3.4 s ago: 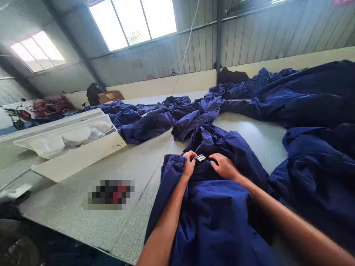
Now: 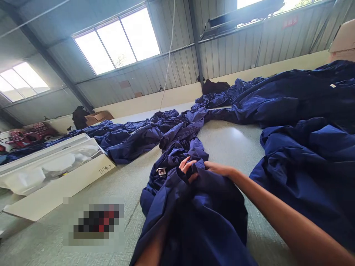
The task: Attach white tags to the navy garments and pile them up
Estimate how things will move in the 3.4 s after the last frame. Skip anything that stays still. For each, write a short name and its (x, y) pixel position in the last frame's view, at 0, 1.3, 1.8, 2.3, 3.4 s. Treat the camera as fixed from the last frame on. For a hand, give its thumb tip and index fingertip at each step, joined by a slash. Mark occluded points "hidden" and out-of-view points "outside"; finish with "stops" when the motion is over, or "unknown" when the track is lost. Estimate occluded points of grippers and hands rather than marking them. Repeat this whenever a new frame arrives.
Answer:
navy hooded jacket with white label: (197, 203) (208, 197) (201, 229) (212, 239) (220, 224)
right hand: (199, 171)/(196, 167) (243, 106)/(245, 108) (185, 172)/(181, 159) (167, 192)/(164, 193) (229, 178)/(235, 180)

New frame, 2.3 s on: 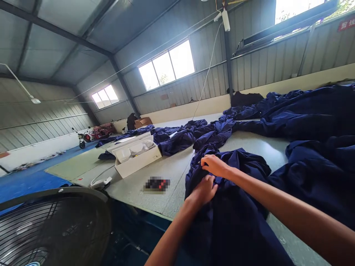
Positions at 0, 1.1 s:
right hand: (204, 166)/(202, 167) (247, 170)/(254, 175)

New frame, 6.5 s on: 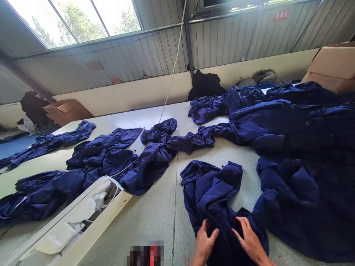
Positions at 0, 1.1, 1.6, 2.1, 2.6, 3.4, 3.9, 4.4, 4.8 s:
navy hooded jacket with white label: (219, 211) (227, 229) (221, 218) (157, 159) (217, 216) (227, 208) (229, 217) (230, 217) (223, 219)
left hand: (216, 229)/(209, 219) (222, 225)/(207, 208) unknown
right hand: (234, 228)/(234, 220) outside/(219, 262) (245, 218)/(236, 210) (220, 147)/(216, 144) (239, 194)/(242, 189) unknown

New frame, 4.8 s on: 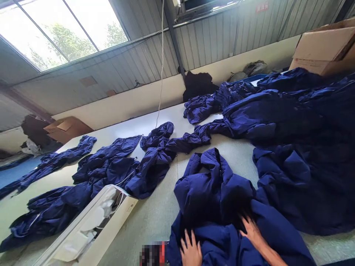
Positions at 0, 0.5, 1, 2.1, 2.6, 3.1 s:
navy hooded jacket with white label: (225, 211) (221, 210) (222, 207) (222, 220) (223, 226) (221, 226)
left hand: (192, 244)/(192, 230) (202, 261)/(201, 239) (211, 193)/(213, 186) (204, 207)/(209, 212) (209, 207)/(214, 213) (208, 208)/(213, 213)
right hand: (241, 227)/(238, 215) (212, 192)/(211, 183) unknown

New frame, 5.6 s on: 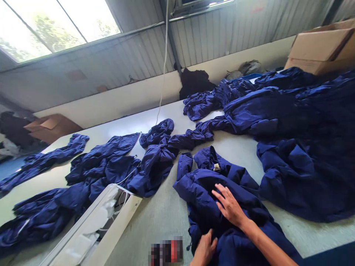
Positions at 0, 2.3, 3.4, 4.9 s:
navy hooded jacket with white label: (227, 214) (228, 211) (230, 210) outside
left hand: (216, 240)/(216, 232) (215, 239)/(220, 230) (203, 212)/(195, 200) outside
right hand: (218, 202)/(210, 191) (232, 183)/(249, 174) unknown

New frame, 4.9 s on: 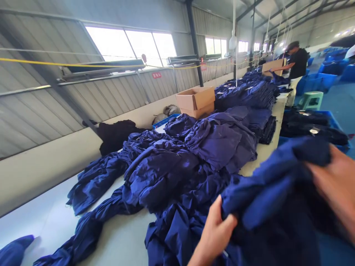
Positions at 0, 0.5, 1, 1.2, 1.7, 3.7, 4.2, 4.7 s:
navy hooded jacket with white label: (277, 203) (218, 135) hidden hidden hidden hidden hidden hidden
navy garment with drawcord: (89, 231) (89, 231) (89, 231) (89, 231) (89, 231) outside outside outside
left hand: (233, 213)/(231, 192) (179, 175)/(179, 173) unknown
right hand: (298, 152)/(301, 140) (228, 102)/(227, 106) (165, 218)/(172, 222) outside outside outside outside outside

